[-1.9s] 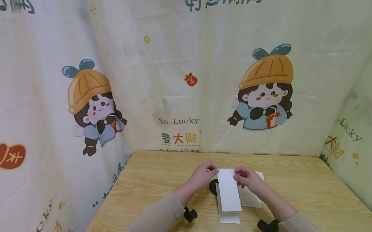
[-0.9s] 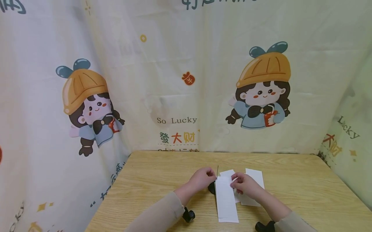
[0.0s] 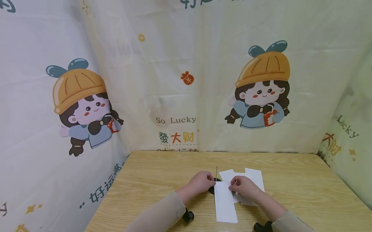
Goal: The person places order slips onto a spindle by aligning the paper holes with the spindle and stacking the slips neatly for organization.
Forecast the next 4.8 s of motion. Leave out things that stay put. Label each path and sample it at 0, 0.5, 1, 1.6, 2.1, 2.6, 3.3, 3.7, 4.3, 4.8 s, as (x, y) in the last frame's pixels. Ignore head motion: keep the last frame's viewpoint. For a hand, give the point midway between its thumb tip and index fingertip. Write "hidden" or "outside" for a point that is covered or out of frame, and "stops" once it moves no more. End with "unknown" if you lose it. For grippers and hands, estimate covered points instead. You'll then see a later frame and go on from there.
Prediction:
right hand: (231, 190) (231, 192) (232, 188) (247, 180) (258, 176) (260, 176) (260, 179) (261, 179) (263, 175) (264, 171)

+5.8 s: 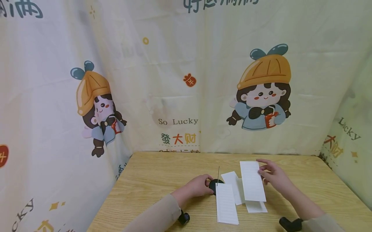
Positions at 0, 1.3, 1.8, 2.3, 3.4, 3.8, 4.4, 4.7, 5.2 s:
white lined order slip: (252, 180) (234, 182) (232, 183) (230, 184) (229, 184) (229, 184) (227, 184) stops
left hand: (214, 190) (213, 188) (211, 179) (217, 166) stops
right hand: (259, 167) (240, 167) (237, 168) (235, 169) (234, 170) (234, 169) (235, 171) (234, 175) (234, 176)

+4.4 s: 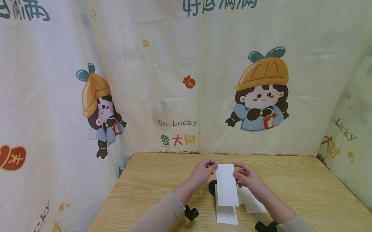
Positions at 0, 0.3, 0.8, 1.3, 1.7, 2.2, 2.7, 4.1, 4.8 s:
white lined order slip: (227, 184) (227, 184) (225, 185) (224, 186) (224, 186) (226, 190) (225, 195) (226, 202) (225, 204)
left hand: (218, 167) (218, 168) (219, 168) (218, 169) (218, 169) (217, 173) (217, 179) (217, 185) (216, 187)
right hand: (234, 171) (234, 175) (233, 176) (232, 178) (232, 178) (233, 182) (232, 187) (233, 194) (233, 197)

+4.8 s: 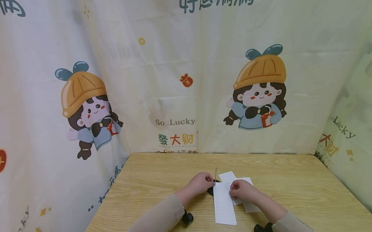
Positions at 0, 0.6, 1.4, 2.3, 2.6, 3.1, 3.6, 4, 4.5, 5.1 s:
white lined order slip: (252, 207) (252, 207) (252, 207) (252, 207) (250, 193) (248, 192) (250, 192) (254, 193) (255, 192) (252, 189)
right hand: (231, 196) (232, 197) (243, 186) (249, 184) (248, 185) (250, 186) (255, 185) (257, 180) (257, 178) (254, 172)

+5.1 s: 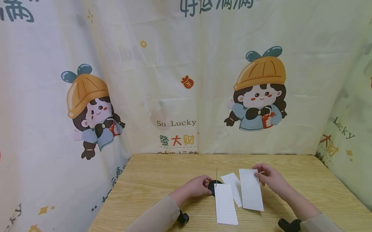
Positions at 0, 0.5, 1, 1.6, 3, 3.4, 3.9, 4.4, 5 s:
white lined order slip: (251, 189) (247, 188) (242, 188) (236, 187) (228, 185) (228, 185) (227, 185) (227, 185) (225, 182)
left hand: (213, 190) (212, 188) (212, 181) (214, 173) (219, 169) stops
right hand: (254, 172) (251, 170) (246, 170) (240, 170) (231, 168) (231, 168) (231, 168) (230, 167) (231, 174)

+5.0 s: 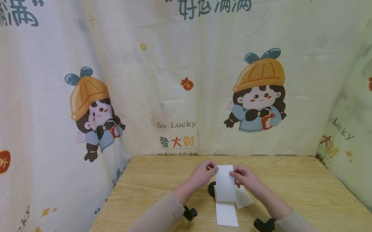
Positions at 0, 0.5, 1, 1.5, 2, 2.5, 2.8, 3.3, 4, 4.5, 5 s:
white lined order slip: (225, 184) (225, 185) (225, 185) (227, 188) (227, 194) (226, 199) (227, 201) (227, 204) stops
left hand: (219, 171) (217, 169) (217, 169) (217, 174) (217, 179) (217, 183) (217, 185) (217, 187) stops
right hand: (231, 176) (230, 176) (231, 177) (231, 180) (231, 185) (231, 191) (232, 192) (233, 197) stops

